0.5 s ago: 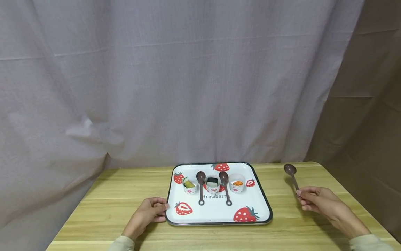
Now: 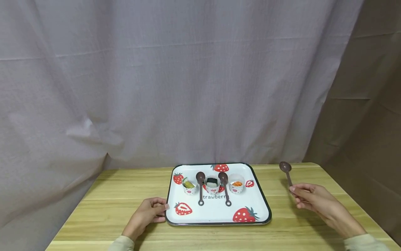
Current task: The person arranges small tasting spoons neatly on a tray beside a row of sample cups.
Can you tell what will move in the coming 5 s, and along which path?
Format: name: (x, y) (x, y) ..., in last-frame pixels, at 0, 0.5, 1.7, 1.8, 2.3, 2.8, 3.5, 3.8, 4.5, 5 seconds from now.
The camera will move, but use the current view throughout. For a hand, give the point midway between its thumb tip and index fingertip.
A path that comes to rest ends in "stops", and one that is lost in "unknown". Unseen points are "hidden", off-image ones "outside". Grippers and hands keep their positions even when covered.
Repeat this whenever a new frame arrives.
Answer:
dark brown plastic spoon: (288, 176) (282, 174) (264, 172) (263, 173) (257, 178) (255, 181) (251, 184) stops
right hand: (295, 189) (288, 187) (273, 189) (273, 190) (268, 194) (265, 197) (262, 199) stops

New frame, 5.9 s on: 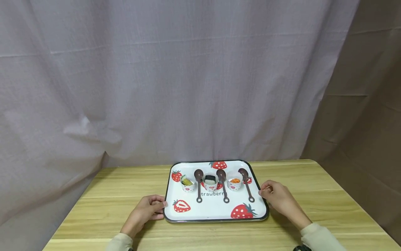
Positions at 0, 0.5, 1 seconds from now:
right hand: (266, 190) (271, 198) (270, 203)

